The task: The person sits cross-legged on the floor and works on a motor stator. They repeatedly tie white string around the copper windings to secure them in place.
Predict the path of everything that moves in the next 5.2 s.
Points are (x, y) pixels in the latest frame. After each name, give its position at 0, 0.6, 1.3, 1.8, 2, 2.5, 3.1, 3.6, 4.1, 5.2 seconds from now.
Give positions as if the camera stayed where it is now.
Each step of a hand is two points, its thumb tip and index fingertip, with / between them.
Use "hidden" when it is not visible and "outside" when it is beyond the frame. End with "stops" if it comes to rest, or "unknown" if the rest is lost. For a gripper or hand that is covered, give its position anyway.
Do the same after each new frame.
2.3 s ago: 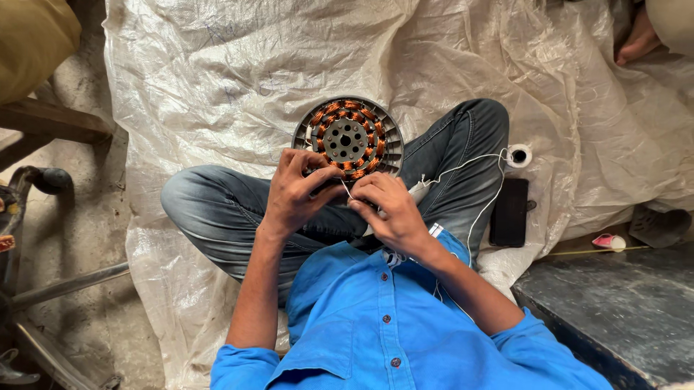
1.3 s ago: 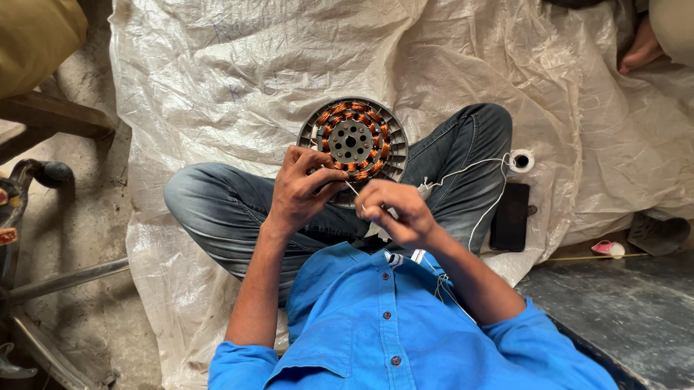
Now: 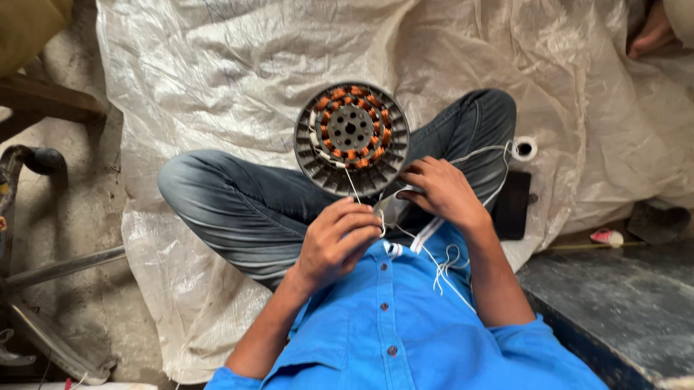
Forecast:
white string: (382, 221) (366, 201) (372, 212) (366, 198) stops
left hand: (375, 241)/(377, 233) (374, 227)/(375, 215) (367, 224)/(366, 213) (341, 203)/(336, 194) (332, 192)/(327, 185) (319, 191)/(317, 183) (338, 188)/(329, 179) (347, 179)/(335, 174) (344, 178)/(334, 174) (332, 221)/(328, 222)
right hand: (402, 196)/(402, 182) (397, 187)/(397, 181) (377, 221)/(379, 210) (370, 203)/(375, 191) (361, 180)/(363, 176) (361, 154)/(363, 148) (354, 149)/(357, 143) (348, 153)/(351, 143) (347, 146)/(352, 139) (358, 165)/(354, 144)

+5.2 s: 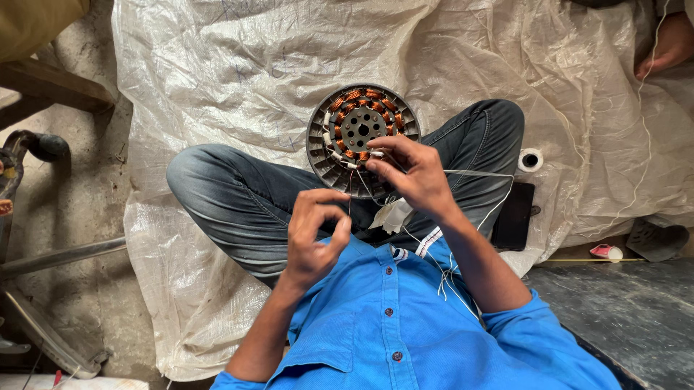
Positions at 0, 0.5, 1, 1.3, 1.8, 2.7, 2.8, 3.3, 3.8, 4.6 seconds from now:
white string: (376, 199) (385, 167) (365, 192) (359, 159) (374, 187) (249, 259) (265, 260) (334, 203) (479, 196) (379, 193)
left hand: (345, 220)/(340, 221) (328, 230)/(327, 232) (345, 229)/(338, 228) (345, 246)/(339, 244) (317, 242)/(311, 236) (382, 234)/(380, 229) (394, 250)/(392, 246) (382, 305)/(378, 300) (333, 300)/(350, 300) (382, 290)/(380, 289)
right hand: (372, 166)/(369, 145) (401, 181)/(396, 171) (355, 136)/(344, 128) (376, 145)/(370, 135) (368, 203)/(378, 186) (209, 374)/(207, 357) (239, 371)/(241, 362) (391, 282)/(369, 254) (588, 211)/(600, 192) (397, 209)/(403, 206)

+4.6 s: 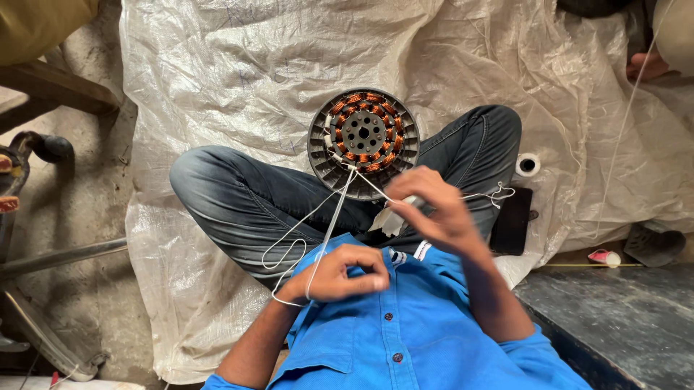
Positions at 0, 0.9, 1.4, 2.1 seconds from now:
white string: (380, 192) (360, 180) (353, 175) (398, 195)
left hand: (382, 286)/(381, 286) (321, 186)/(295, 167) (322, 192)/(328, 187) (330, 202)/(330, 206)
right hand: (397, 207)/(403, 204) (367, 185)/(377, 177) (370, 191)/(379, 178) (487, 258)/(486, 248)

